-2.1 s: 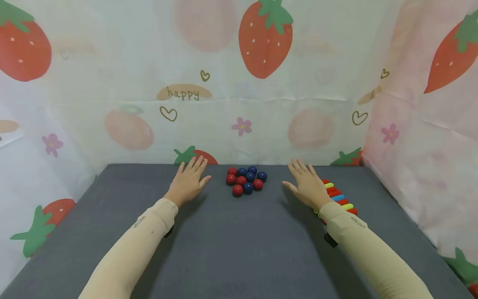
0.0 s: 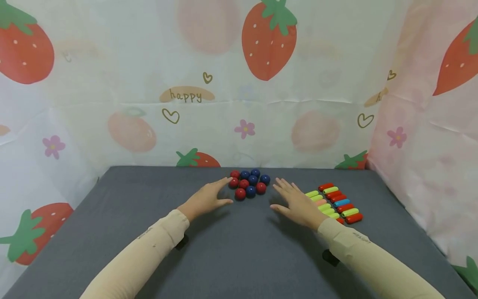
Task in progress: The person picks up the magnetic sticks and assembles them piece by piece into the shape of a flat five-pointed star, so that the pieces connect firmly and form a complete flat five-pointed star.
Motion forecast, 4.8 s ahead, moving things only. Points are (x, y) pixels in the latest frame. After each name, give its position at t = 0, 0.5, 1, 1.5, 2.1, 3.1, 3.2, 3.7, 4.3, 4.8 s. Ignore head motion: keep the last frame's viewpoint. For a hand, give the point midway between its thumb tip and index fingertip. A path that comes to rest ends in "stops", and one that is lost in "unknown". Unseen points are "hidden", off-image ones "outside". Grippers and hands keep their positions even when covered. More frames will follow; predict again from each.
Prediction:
red magnetic ball: (240, 194) (240, 194) (240, 194) (240, 194) (241, 194) (241, 193) (241, 194) (236, 203) (232, 211) (233, 212)
yellow-green magnetic stick: (312, 194) (312, 194) (312, 194) (312, 194) (312, 194) (308, 195) (308, 195) (300, 194) (284, 198) (269, 202)
left hand: (230, 187) (233, 187) (236, 187) (236, 188) (238, 187) (239, 188) (238, 189) (233, 197) (230, 205) (229, 205)
right hand: (267, 193) (277, 190) (294, 184) (304, 182) (306, 183) (304, 188) (303, 188) (294, 189) (279, 194) (265, 198)

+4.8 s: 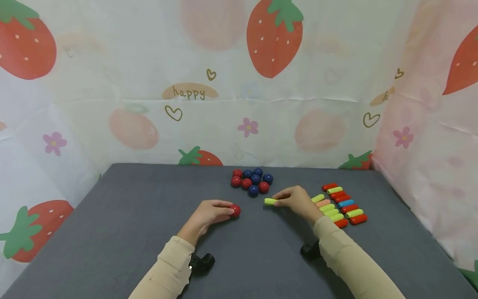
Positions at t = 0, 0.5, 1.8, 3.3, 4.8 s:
yellow-green magnetic stick: (272, 202) (258, 206) (249, 206) (245, 210) (243, 208)
right hand: (268, 197) (257, 201) (248, 201) (253, 194) (247, 187)

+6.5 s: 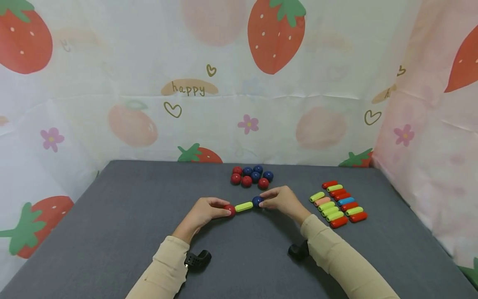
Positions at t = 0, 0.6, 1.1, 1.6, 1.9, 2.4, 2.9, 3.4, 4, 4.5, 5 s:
yellow-green magnetic stick: (317, 197) (317, 197) (317, 197) (317, 197) (317, 197) (317, 197) (317, 197) (316, 196) (309, 195) (300, 194) (283, 203)
right hand: (255, 198) (255, 197) (288, 182) (307, 182) (312, 184) (313, 186) (313, 187) (310, 189) (305, 190) (297, 191) (281, 199)

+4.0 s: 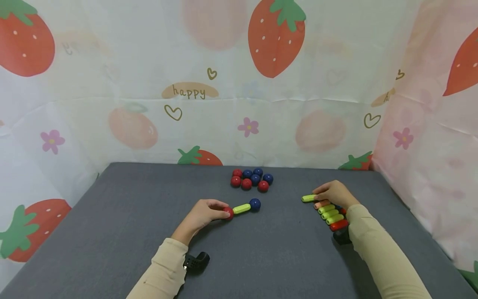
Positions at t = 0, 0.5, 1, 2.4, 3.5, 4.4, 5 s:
red magnetic ball: (229, 213) (228, 213) (228, 213) (229, 213) (228, 213) (227, 216) (228, 225)
yellow-green magnetic stick: (309, 198) (300, 197) (283, 206) (268, 208) (268, 210) stops
right hand: (305, 192) (297, 194) (281, 202) (267, 204) (266, 198) (261, 181) (262, 182)

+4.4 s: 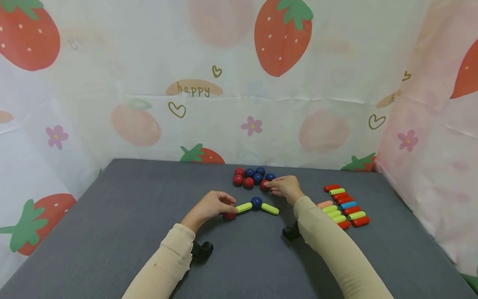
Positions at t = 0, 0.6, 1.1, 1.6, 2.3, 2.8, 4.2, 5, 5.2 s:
red magnetic ball: (229, 214) (230, 224) (229, 224) (227, 226) (220, 232) (219, 232) stops
yellow-green magnetic stick: (243, 208) (242, 214) (241, 214) (238, 215) (230, 219) (229, 219) stops
blue magnetic ball: (256, 203) (252, 206) (252, 206) (249, 206) (240, 208) (238, 207) stops
yellow-green magnetic stick: (270, 209) (266, 209) (266, 209) (263, 208) (253, 206) stops
red magnetic ball: (265, 185) (265, 186) (271, 191) (273, 195) (269, 202) (265, 203) stops
left hand: (235, 203) (234, 209) (247, 198) (248, 200) (238, 201) (236, 200) (233, 203) stops
right hand: (264, 180) (264, 182) (269, 187) (271, 190) (267, 195) (263, 197) (288, 184) (313, 188) (315, 190)

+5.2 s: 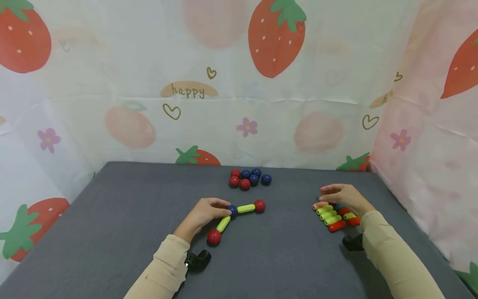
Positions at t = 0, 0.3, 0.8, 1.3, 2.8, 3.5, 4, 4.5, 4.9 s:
peach magnetic stick: (320, 205) (320, 205) (316, 204) (315, 203) (277, 209) (273, 209) (273, 209) (269, 209) (268, 209)
right hand: (311, 190) (311, 195) (308, 197) (306, 198) (273, 204) (269, 204) (267, 200) (266, 183) (268, 176)

